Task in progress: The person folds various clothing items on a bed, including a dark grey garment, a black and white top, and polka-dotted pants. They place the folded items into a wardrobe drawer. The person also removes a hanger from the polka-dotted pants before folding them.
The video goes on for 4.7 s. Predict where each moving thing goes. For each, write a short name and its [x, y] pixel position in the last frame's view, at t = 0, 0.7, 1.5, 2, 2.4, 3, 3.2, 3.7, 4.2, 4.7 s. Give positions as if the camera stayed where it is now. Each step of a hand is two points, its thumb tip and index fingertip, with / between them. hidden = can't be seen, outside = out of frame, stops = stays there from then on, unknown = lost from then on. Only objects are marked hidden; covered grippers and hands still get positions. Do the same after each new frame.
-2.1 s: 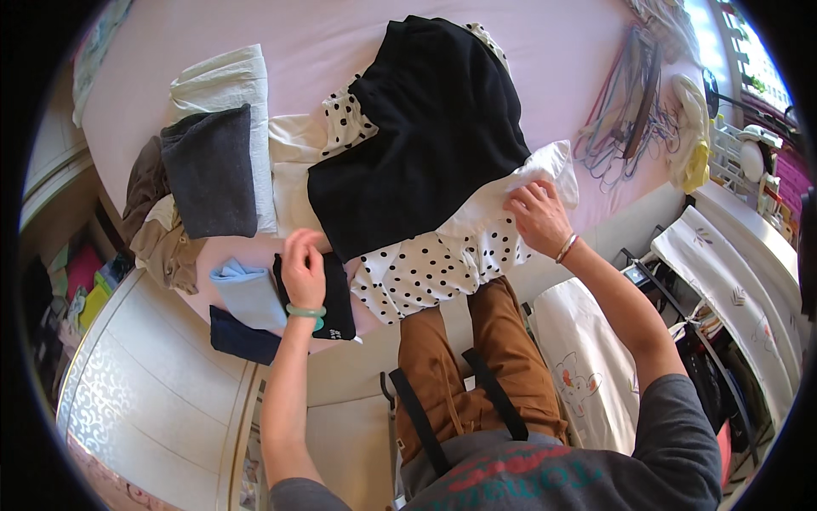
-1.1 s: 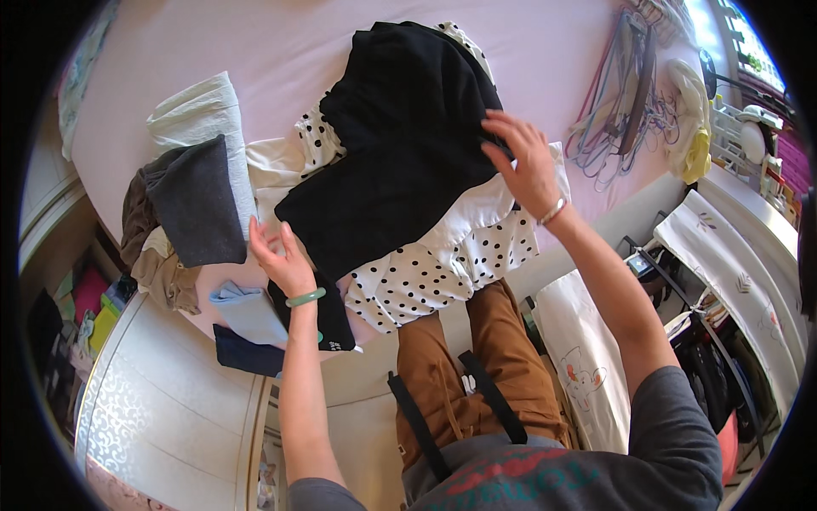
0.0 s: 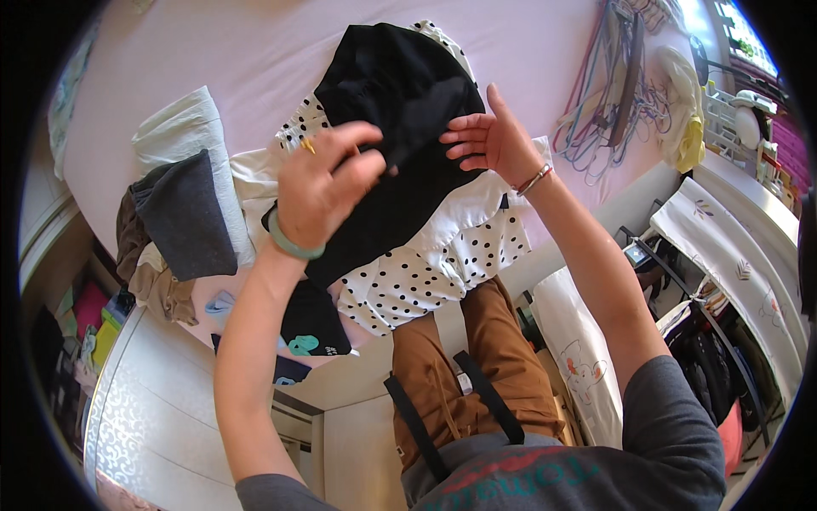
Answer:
black and white top: [406, 160] [391, 163] [403, 161] [399, 185] [383, 190] [412, 178] [393, 187] [397, 190] [379, 195] [362, 197]
left hand: [368, 164]/[372, 159] [390, 232]/[396, 213] [342, 69]/[336, 60] [373, 237]/[384, 231] [464, 185]/[475, 156] [433, 186]/[419, 143] [476, 191]/[469, 152] [480, 197]/[469, 168] [440, 206]/[437, 185] [393, 220]/[412, 201]
right hand: [486, 92]/[452, 129] [475, 135]/[483, 142] [474, 98]/[482, 83] [508, 127]/[502, 121] [533, 151]/[540, 141] [525, 133]/[530, 133] [552, 182]/[558, 175] [534, 190]/[535, 177] [473, 227]/[480, 215] [375, 273]/[379, 253]

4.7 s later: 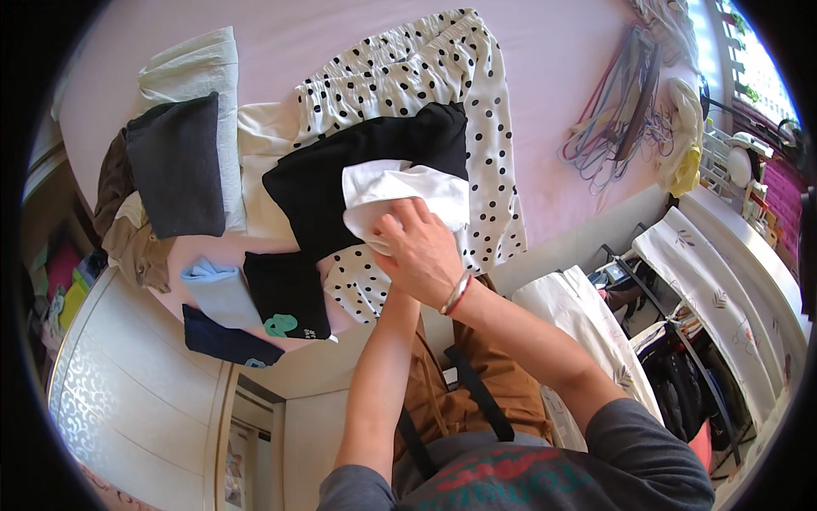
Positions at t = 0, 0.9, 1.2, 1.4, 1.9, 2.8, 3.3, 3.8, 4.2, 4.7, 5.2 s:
black and white top: [370, 172] [368, 174] [362, 176] [349, 179] [326, 188] [331, 195] [318, 257] [320, 341] [298, 435] [257, 468] [193, 479]
left hand: [397, 202]/[417, 186] [378, 217]/[377, 206] [376, 174]/[384, 155] [348, 175]/[376, 160] [300, 209]/[313, 208] [324, 216]/[311, 209] [258, 274]/[308, 245] [318, 357]/[306, 319] [302, 438]/[293, 408] [244, 470]/[231, 456] [204, 492]/[202, 484]
right hand: [377, 252]/[385, 231] [455, 176]/[457, 150] [432, 187]/[455, 149] [400, 213]/[421, 157] [321, 253]/[306, 205] [358, 207]/[376, 187] [336, 276]/[332, 256] [327, 317]/[306, 293] [294, 447]/[242, 402] [263, 463]/[244, 441] [196, 484]/[194, 471]

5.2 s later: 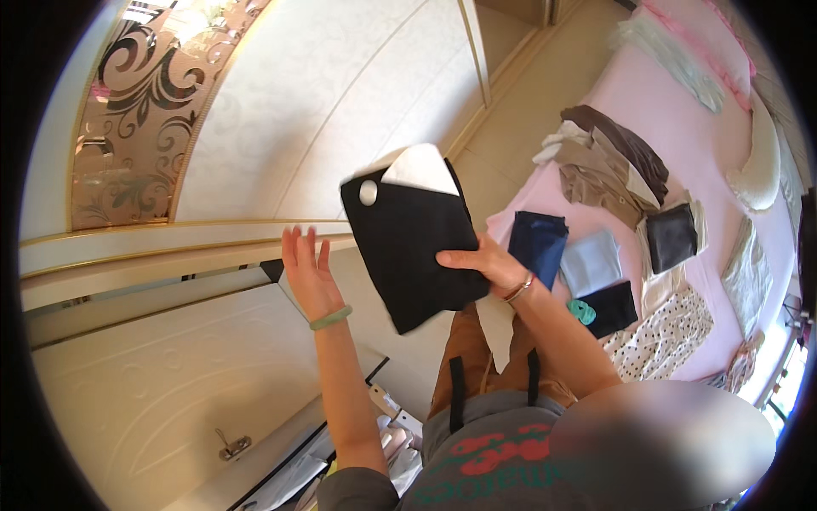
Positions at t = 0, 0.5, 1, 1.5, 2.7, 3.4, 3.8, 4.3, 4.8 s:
black and white top: [411, 240] [322, 157] [311, 138] [343, 107] [363, 18] [185, 73] [69, 123] [68, 123] [84, 129]
white sliding wardrobe door with patterned band: [268, 115] [271, 118] [283, 107] [313, 64] outside [436, 44] stops
left hand: [301, 241]/[290, 229] [280, 236]/[272, 238] [289, 237]/[272, 234] [321, 190]/[301, 184] [343, 58]/[363, 46] [168, 135]/[172, 122] [70, 155]/[73, 146] [79, 148]/[85, 153] [84, 144]/[89, 146]
right hand: [440, 257]/[431, 244] [330, 168]/[319, 163] [317, 150]/[306, 149] [351, 116]/[337, 116] [348, 43]/[374, 27] [191, 85]/[210, 55] [69, 102]/[80, 91] unknown

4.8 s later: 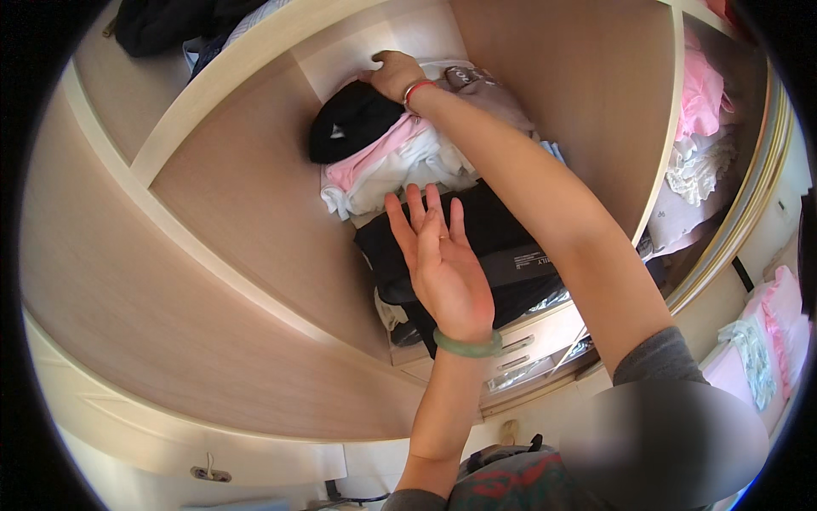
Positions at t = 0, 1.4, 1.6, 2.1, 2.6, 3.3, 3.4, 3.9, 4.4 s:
folded navy garment with letter patch: [604, 496] [604, 496] [604, 496] [581, 497] [583, 495] [594, 491] [594, 491] [590, 483] [601, 482]
folded black garment with teal print: outside outside outside outside outside outside outside outside [601, 495]
left hand: [427, 216]/[393, 195] [619, 424]/[635, 425] [611, 449]/[616, 456] [583, 490]/[575, 483] [590, 491]/[586, 482] [594, 486]/[588, 470] [594, 491]/[588, 475] [587, 477]/[585, 474] [596, 478]/[594, 475]
right hand: [355, 73]/[372, 64] [652, 483]/[648, 456] outside/[626, 497] outside [582, 501]/[576, 502] outside outside outside [578, 510]/[573, 509]

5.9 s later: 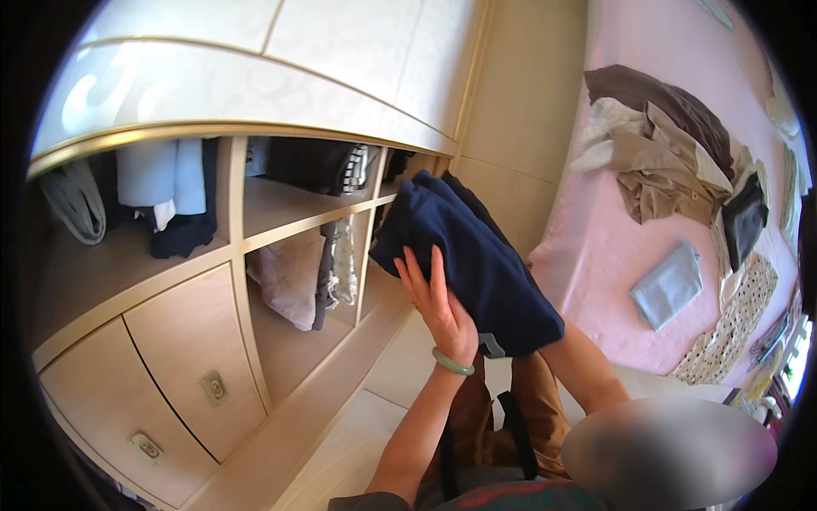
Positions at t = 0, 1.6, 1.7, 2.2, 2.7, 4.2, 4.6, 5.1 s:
folded navy garment with letter patch: [470, 266] [325, 162] [333, 150] [311, 167] [311, 167] hidden hidden hidden
folded black garment with teal print: [472, 204] [353, 177] [370, 170] [339, 188] [339, 188] hidden hidden hidden
white sliding wardrobe door with patterned band: [268, 64] [268, 64] [268, 64] [268, 64] [268, 64] [250, 78] [243, 113] [233, 127]
left hand: [447, 284]/[431, 250] [353, 188]/[334, 171] [368, 176]/[349, 162] [413, 200]/[391, 170] [465, 209]/[473, 177] [360, 236]/[365, 206] [357, 318]/[358, 291] [355, 366]/[350, 346]
right hand: [475, 231]/[455, 224] [348, 117]/[332, 117] [368, 111]/[349, 109] [413, 151]/[406, 146] [510, 182]/[470, 162] [364, 247]/[369, 198] [350, 318]/[346, 277] [339, 362]/[339, 329]

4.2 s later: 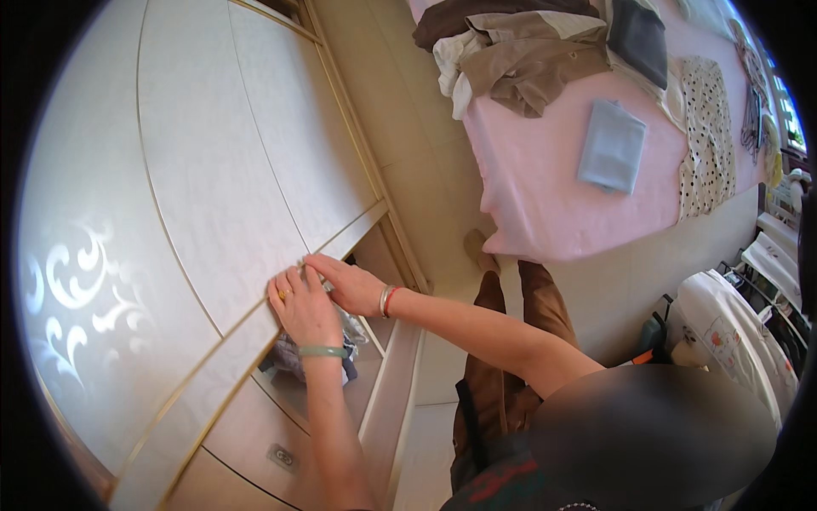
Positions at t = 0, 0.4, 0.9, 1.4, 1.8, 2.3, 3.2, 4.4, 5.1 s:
white sliding wardrobe door with patterned band: [179, 230] [192, 256] [194, 268] [206, 280] [214, 238] stops
white polka-dotted pants: [706, 135] [706, 135] [706, 135] [706, 135] [706, 135] [706, 135] [706, 135] [754, 143] hidden
left hand: [319, 288]/[306, 265] [358, 348]/[344, 328] [386, 387]/[373, 372] [397, 397]/[385, 385] [446, 327]/[438, 303] [693, 219]/[701, 203] [701, 78]/[691, 72] [748, 107]/[744, 101] unknown
right hand: [329, 293]/[308, 257] [359, 352]/[336, 323] [380, 391]/[364, 366] [388, 400]/[374, 384] [469, 295]/[440, 291] unknown

